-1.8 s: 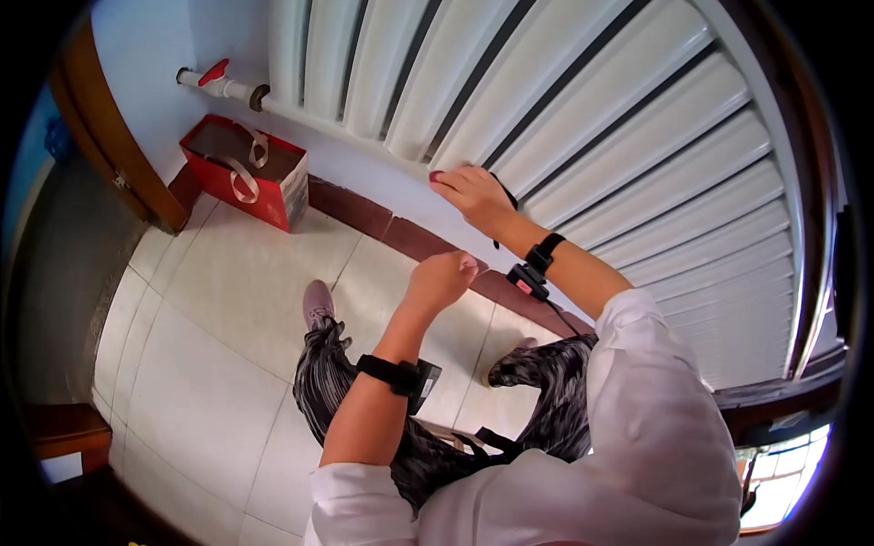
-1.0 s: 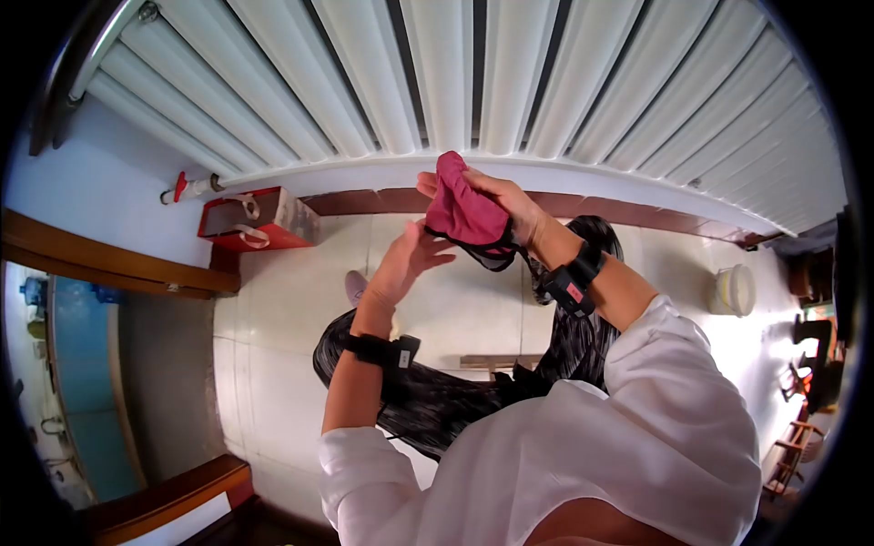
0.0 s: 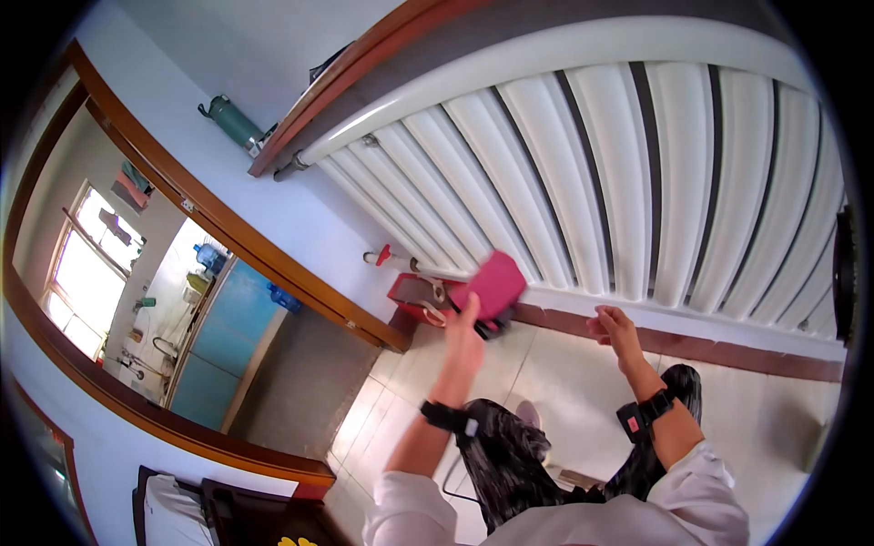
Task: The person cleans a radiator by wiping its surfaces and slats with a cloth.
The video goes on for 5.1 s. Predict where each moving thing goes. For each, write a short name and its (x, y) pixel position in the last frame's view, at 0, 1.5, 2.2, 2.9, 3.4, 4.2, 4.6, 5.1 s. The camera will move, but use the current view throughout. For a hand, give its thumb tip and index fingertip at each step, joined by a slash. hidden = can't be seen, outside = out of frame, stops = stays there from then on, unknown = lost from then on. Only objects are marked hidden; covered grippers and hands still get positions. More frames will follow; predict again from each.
pink and black cloth: (490, 289) (400, 154) (390, 146) (445, 206) (432, 179) (399, 170) (429, 209) (411, 189)
left hand: (469, 293)/(474, 284) (411, 179)/(398, 146) (403, 171)/(389, 147) (453, 225)/(442, 199) (440, 199)/(428, 178) (409, 181)/(397, 171) (431, 219)/(419, 198) (413, 206)/(406, 186)
right hand: (602, 310)/(597, 311) (582, 336)/(578, 333) (579, 343)/(575, 339) (570, 355)/(566, 348) (572, 356)/(569, 351) (579, 362)/(577, 355) (580, 362)/(578, 355) (572, 364)/(570, 357)

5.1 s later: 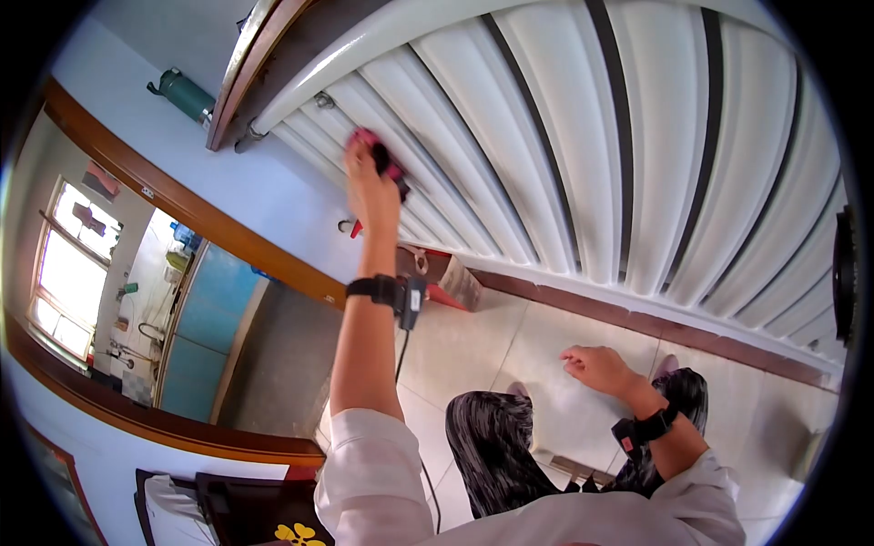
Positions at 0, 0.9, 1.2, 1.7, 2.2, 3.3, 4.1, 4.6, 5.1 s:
pink and black cloth: (377, 157) (427, 199) (454, 223) (476, 232) (450, 186) (471, 213) (490, 275) (479, 238) (503, 273)
left hand: (380, 178)/(371, 154) (437, 212)/(417, 190) (462, 231)/(437, 209) (480, 250)/(475, 219) (427, 173)/(417, 142) (458, 199)/(450, 194) (482, 260)/(465, 253) (476, 225)/(459, 222) (493, 256)/(487, 253)

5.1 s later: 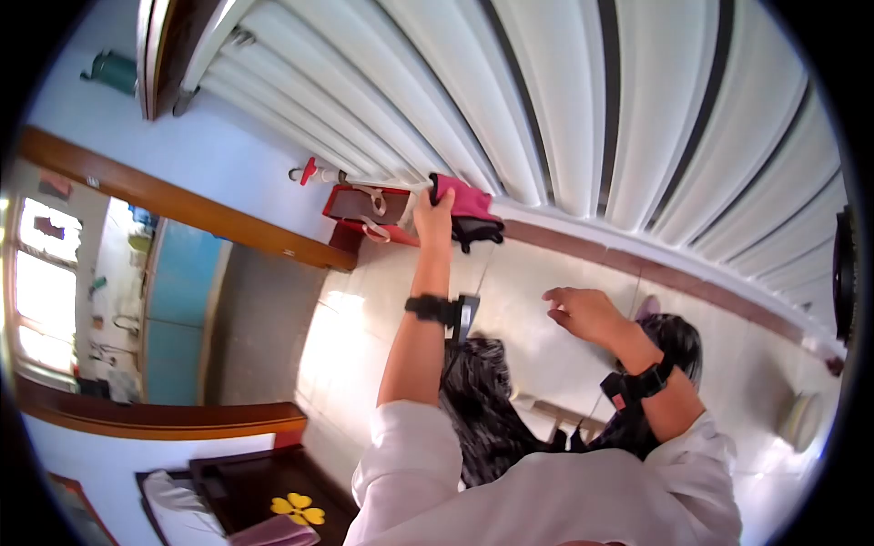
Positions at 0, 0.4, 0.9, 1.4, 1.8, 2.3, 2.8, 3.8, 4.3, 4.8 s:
pink and black cloth: (464, 207) (537, 282) (409, 166) (408, 175) (372, 158) (371, 159) (371, 155) (292, 112) (281, 116) (389, 185)
left hand: (451, 189)/(444, 186) (528, 267)/(543, 259) (452, 247)/(461, 239) (405, 276)/(412, 265) (401, 276)/(409, 263) (398, 273)/(405, 262) (398, 278)/(404, 266) (401, 278)/(406, 265) (400, 276)/(406, 263) (392, 276)/(398, 265)
right hand: (555, 315)/(551, 298) (551, 286)/(547, 280) (427, 165)/(402, 140) (426, 196)/(412, 192) (393, 172)/(375, 170) (390, 176)/(370, 172) (392, 169)/(372, 168) (316, 118)/(289, 124) (304, 117)/(277, 124) (402, 199)/(393, 196)

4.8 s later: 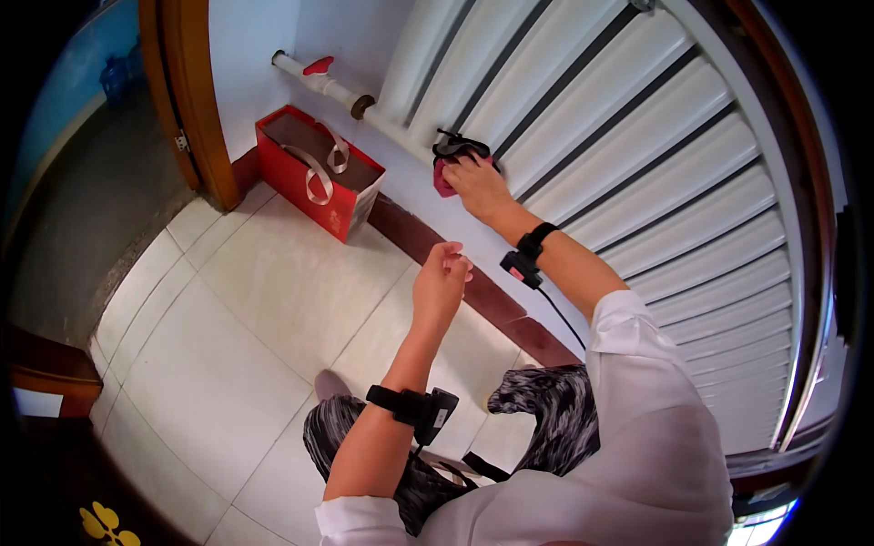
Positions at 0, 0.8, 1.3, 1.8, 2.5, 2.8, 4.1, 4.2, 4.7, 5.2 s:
pink and black cloth: (459, 161) (449, 157) (540, 111) (479, 177) (507, 146) (541, 108) (512, 208) (550, 179) (547, 178) (507, 269)
left hand: (463, 260)/(461, 250) (463, 257)/(460, 246) (469, 261)/(466, 249) (463, 258)/(459, 248) (466, 256)/(462, 247) (469, 257)/(465, 248) (463, 255)/(459, 245) (466, 255)/(461, 245) (468, 256)/(466, 247) (484, 266)/(460, 243)
right hand: (461, 184)/(451, 173) (449, 175)/(438, 165) (550, 132)/(531, 115) (488, 195)/(472, 183) (517, 166)/(501, 154) (547, 128)/(532, 110) (526, 224)/(512, 217) (567, 199)/(551, 191) (541, 209)/(543, 184) (522, 240)/(520, 238)

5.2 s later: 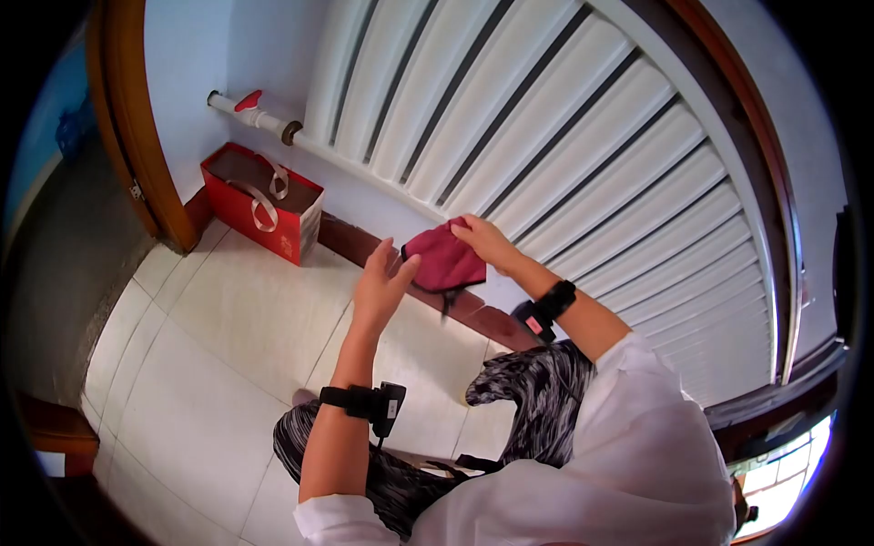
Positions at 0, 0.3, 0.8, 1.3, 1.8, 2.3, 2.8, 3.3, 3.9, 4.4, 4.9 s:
pink and black cloth: (444, 259) (451, 278) (443, 283) (441, 278) (533, 146) (500, 96) (523, 86) (455, 188) (460, 177) (477, 154) (440, 215)
left hand: (413, 258)/(390, 242) (448, 278)/(441, 267) (428, 269)/(399, 240) (438, 269)/(442, 263) (382, 230)/(402, 224) (414, 241)/(418, 242) (412, 241)/(415, 243) (405, 247)/(406, 248) (406, 245)/(409, 247) (398, 239)/(401, 238) (404, 240)/(404, 237)
right hand: (452, 229)/(451, 227) (470, 244)/(457, 236) (458, 280)/(457, 267) (451, 292)/(455, 265) (547, 162)/(547, 122) (514, 119)/(496, 87) (537, 96)/(521, 79) (465, 193)/(449, 187) (466, 186)/(454, 178) (490, 162)/(471, 150) (451, 216)/(436, 211)

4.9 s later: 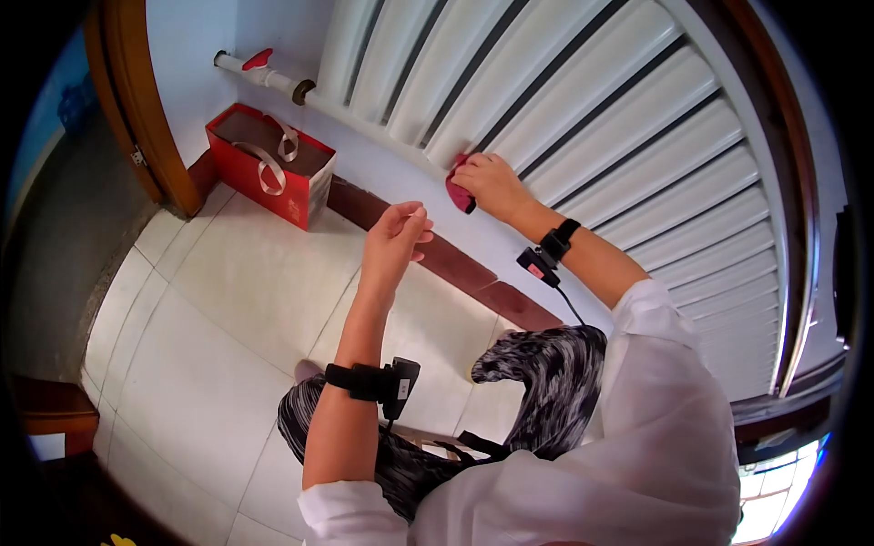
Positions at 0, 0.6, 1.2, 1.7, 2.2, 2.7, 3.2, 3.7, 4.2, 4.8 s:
pink and black cloth: (462, 184) (466, 254) (493, 148) (491, 158) (484, 168) (474, 176) (469, 176) (476, 127) (429, 176) (488, 292)
left hand: (425, 209)/(424, 206) (460, 258)/(477, 225) (472, 277)/(463, 253) (467, 272)/(457, 252) (462, 274)/(453, 256) (458, 275)/(450, 256) (457, 277)/(447, 257) (456, 277)/(447, 254) (443, 274)/(432, 250) (496, 264)/(487, 250)
right hand: (473, 186)/(458, 180) (484, 217)/(455, 213) (496, 135)/(492, 127) (481, 123)/(483, 119) (476, 134)/(475, 133) (465, 146)/(468, 143) (465, 147)/(468, 147) (482, 94)/(482, 93) (419, 144)/(423, 144) (513, 267)/(498, 258)

